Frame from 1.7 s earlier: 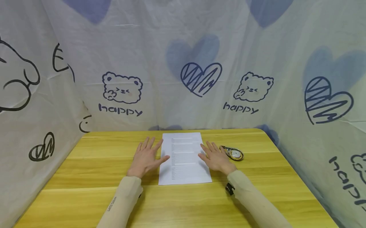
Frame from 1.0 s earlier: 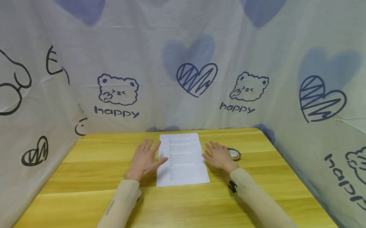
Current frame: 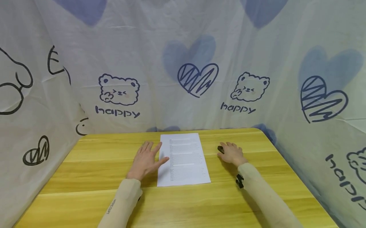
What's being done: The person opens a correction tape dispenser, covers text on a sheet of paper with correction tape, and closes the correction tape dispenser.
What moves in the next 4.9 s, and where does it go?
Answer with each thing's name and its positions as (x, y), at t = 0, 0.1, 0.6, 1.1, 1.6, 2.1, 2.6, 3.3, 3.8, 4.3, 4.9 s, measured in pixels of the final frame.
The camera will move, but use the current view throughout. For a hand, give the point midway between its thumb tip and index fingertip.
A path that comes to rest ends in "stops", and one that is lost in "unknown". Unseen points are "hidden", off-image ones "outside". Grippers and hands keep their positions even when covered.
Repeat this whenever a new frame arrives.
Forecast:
black and yellow correction tape dispenser: (224, 150) (224, 150) (225, 151) (223, 151) (215, 150) (204, 152) (196, 153) (191, 153) (187, 154) (185, 155) (189, 154)
small dark dispenser cap: (220, 148) (220, 148) (219, 148) (217, 149) (208, 148) (196, 150) (189, 151) (183, 152) (179, 152) stops
left hand: (165, 148) (165, 148) (164, 148) (164, 149) (163, 149) (164, 151) (166, 151) (175, 152) (180, 153) stops
right hand: (216, 146) (216, 146) (218, 148) (217, 148) (210, 149) (199, 152) (192, 153) (187, 153) (181, 153) stops

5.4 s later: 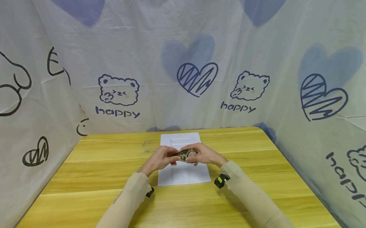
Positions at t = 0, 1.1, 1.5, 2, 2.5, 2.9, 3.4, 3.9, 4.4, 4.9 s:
small dark dispenser cap: (177, 155) (177, 156) (177, 153) (177, 153) (174, 154) (170, 154) (164, 155) (164, 156) hidden hidden
left hand: (180, 155) (180, 156) (180, 154) (180, 153) (179, 153) (175, 153) (171, 154) (169, 156) (173, 163) (172, 167)
right hand: (181, 154) (182, 156) (183, 152) (183, 153) (185, 152) (186, 151) (188, 152) (187, 158) (185, 163) (184, 162)

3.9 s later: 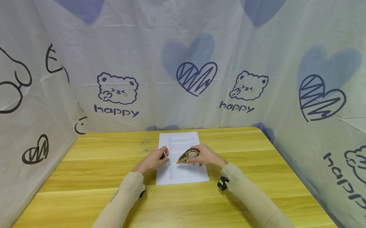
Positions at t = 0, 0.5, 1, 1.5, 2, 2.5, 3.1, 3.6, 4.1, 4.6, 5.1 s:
left hand: (168, 155) (171, 162) stops

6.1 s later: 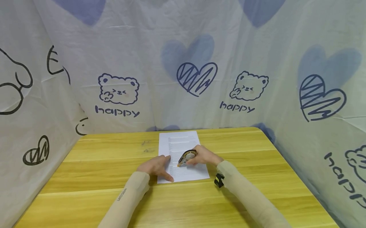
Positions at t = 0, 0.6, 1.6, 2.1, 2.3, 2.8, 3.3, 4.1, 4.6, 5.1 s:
black and yellow correction tape dispenser: (188, 156) (189, 156) (191, 156) (192, 156) (192, 156) (193, 156) (193, 156) (195, 156) (196, 156) (198, 154)
right hand: (186, 160) (188, 160) (190, 159) (191, 159) (191, 159) (193, 159) (193, 159) (194, 159) (195, 158) (197, 157)

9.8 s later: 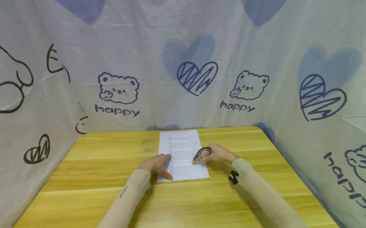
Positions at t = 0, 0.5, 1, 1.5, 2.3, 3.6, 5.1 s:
black and yellow correction tape dispenser: (202, 155) (203, 154) (204, 154) (204, 154) (206, 151) (198, 147) (193, 152)
small dark dispenser cap: hidden hidden hidden hidden hidden (174, 150) (180, 155)
right hand: (200, 158) (202, 157) (202, 157) (202, 157) (203, 156) (193, 149) (189, 154)

